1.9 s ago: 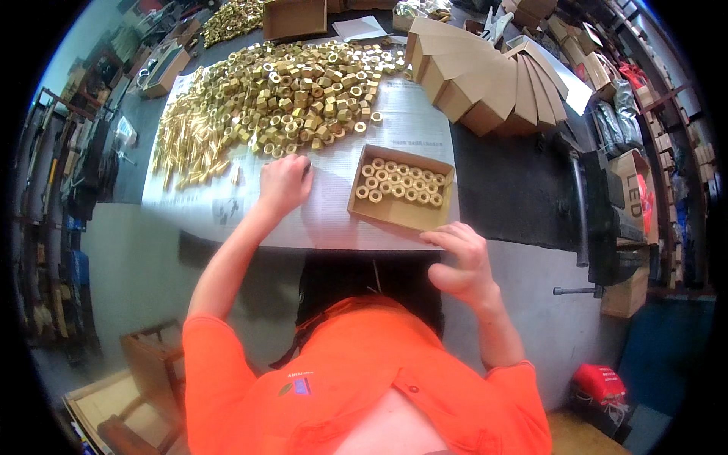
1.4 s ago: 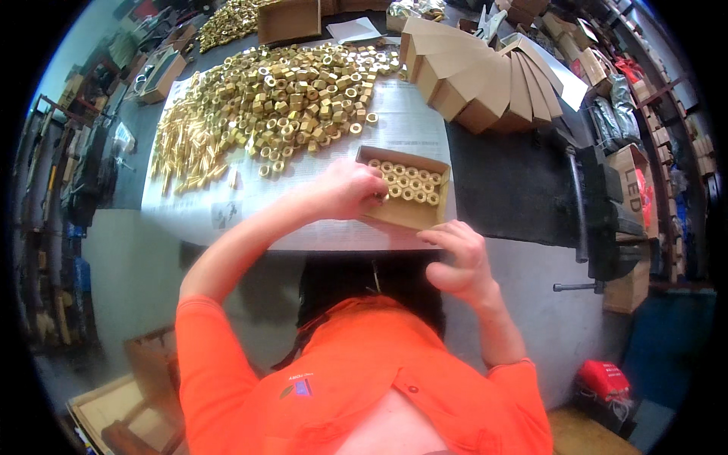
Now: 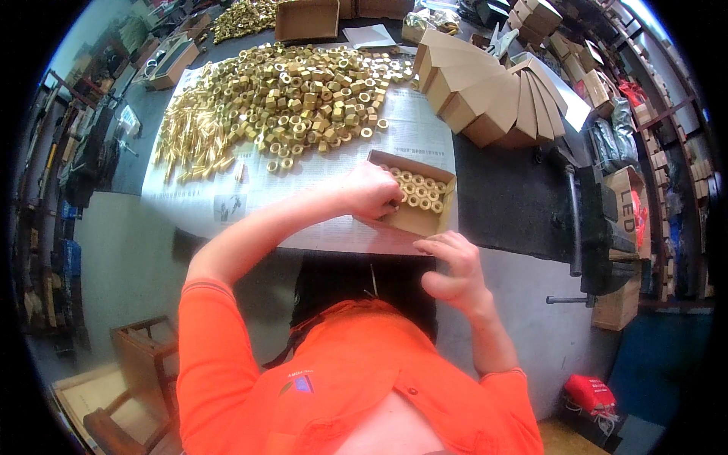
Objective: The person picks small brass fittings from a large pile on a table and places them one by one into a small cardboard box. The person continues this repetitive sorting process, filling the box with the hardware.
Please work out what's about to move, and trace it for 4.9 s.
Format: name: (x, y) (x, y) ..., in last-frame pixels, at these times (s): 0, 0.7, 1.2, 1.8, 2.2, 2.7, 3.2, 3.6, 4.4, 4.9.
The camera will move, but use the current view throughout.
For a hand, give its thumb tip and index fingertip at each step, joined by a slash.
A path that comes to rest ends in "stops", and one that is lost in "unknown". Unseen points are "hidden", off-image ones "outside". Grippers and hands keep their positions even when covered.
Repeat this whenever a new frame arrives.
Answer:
brass hex nut: (287, 164) (287, 164) (294, 167) (287, 163) (317, 160) (403, 215) (405, 209) stops
brass hex nut: (273, 166) (273, 166) (273, 166) (273, 166) (273, 166) (273, 166) (273, 166) (273, 166) (272, 165) (299, 167)
left hand: (386, 210)/(388, 202) (385, 209)/(387, 201) (299, 170)/(293, 166) (291, 169)/(284, 162) (322, 164)/(317, 158) (393, 217)/(396, 209) (395, 214)/(398, 207) (397, 214)/(398, 207) (282, 167)/(272, 157) (311, 171)/(310, 172)

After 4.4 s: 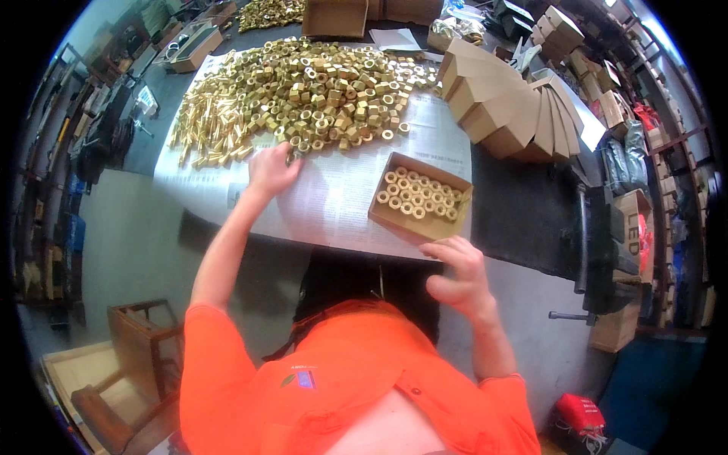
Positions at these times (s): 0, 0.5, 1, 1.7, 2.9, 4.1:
brass hex nut: (290, 158) (319, 163) (435, 207) (431, 217) stops
brass hex nut: hidden hidden hidden hidden (346, 147) (441, 224)
left hand: (299, 162)/(289, 150) (330, 167)/(328, 168) (427, 217)/(427, 205) (422, 224)/(427, 215) (348, 154)/(340, 140) (428, 230)/(432, 225)
right hand: (437, 275)/(429, 250) (441, 279)/(435, 254) (449, 282)/(445, 256) (446, 281)/(442, 255) (441, 278)/(435, 253) (412, 308)/(406, 287)

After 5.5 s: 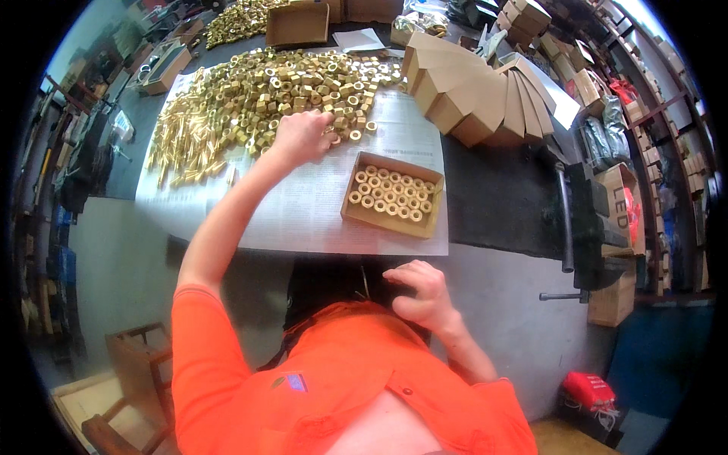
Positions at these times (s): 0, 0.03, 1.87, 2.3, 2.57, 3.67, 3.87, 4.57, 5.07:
brass hex nut: (330, 129) (329, 129) (419, 225) stops
brass hex nut: hidden hidden hidden hidden (303, 151) (400, 217) (402, 226) (406, 226) (408, 225)
left hand: (334, 134)/(326, 128) (332, 136)/(323, 129) (410, 227)/(416, 226) (365, 172)/(374, 164) (306, 156)/(307, 145) (389, 222)/(394, 218) (391, 228)/(396, 225) (392, 223)/(399, 224) (318, 157)/(312, 151)

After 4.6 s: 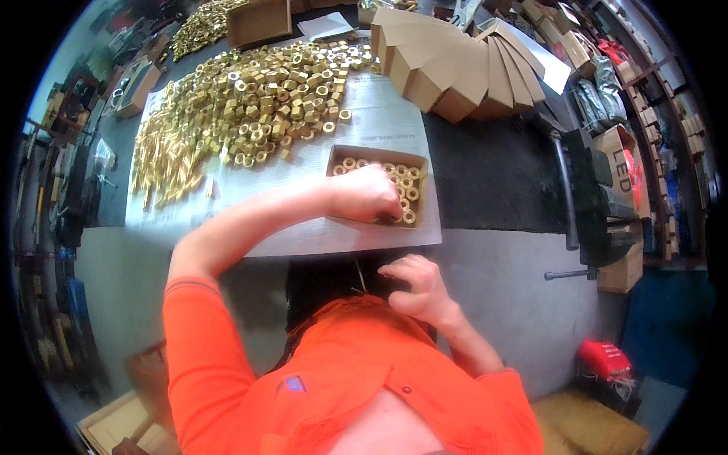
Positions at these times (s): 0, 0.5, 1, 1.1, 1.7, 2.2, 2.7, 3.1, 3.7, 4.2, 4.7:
brass hex nut: hidden (289, 146) (277, 169) (275, 171) (378, 212) stops
brass hex nut: hidden hidden hidden hidden hidden hidden hidden hidden hidden (309, 125) (297, 180)
left hand: (379, 214)/(386, 215) (295, 155)/(288, 149) (284, 176)/(274, 170) (281, 176)/(272, 172) (369, 214)/(377, 210) (371, 214)/(375, 212) (366, 213)/(378, 215) (370, 214)/(378, 215) (325, 145)/(331, 138) (309, 131)/(302, 126) (293, 181)/(292, 187)

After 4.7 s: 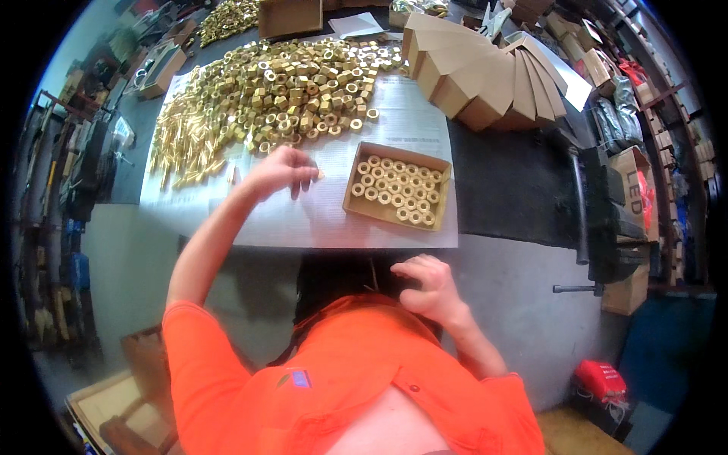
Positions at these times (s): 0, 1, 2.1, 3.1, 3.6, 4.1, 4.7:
brass hex nut: (318, 174) (344, 164) (387, 212) stops
brass hex nut: hidden hidden hidden hidden hidden (309, 126) (376, 208)
left hand: (318, 174)/(315, 179) (333, 171)/(340, 163) (376, 211)/(382, 210) (378, 210)/(385, 208) (313, 121)/(306, 119) (307, 130)/(300, 128) (366, 207)/(370, 206)
right hand: (407, 289)/(399, 270) (401, 291)/(391, 273) (398, 267)/(397, 253) stops

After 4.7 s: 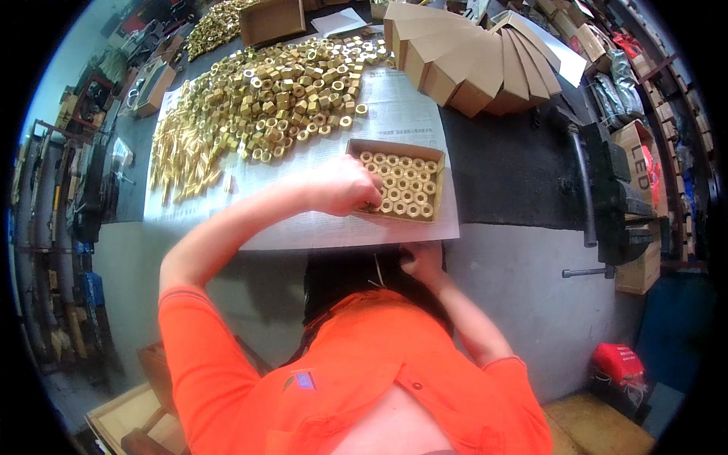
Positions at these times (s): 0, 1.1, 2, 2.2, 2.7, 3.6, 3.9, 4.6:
brass hex nut: hidden hidden (328, 128) (325, 136) (345, 188) (358, 201) (358, 198) (361, 204)
left hand: (361, 205)/(365, 204) (345, 139)/(344, 133) (327, 133)/(321, 123) (323, 144)/(319, 138) (348, 198)/(351, 187) (352, 203)/(357, 197) (355, 203)/(358, 196) (353, 205)/(356, 203)
right hand: (406, 259)/(403, 247) (405, 260)/(403, 248) (405, 263)/(404, 251) (404, 261)/(405, 249) (465, 325)/(461, 303) (468, 367)/(450, 366) (409, 241)/(381, 216) (400, 231)/(373, 206)

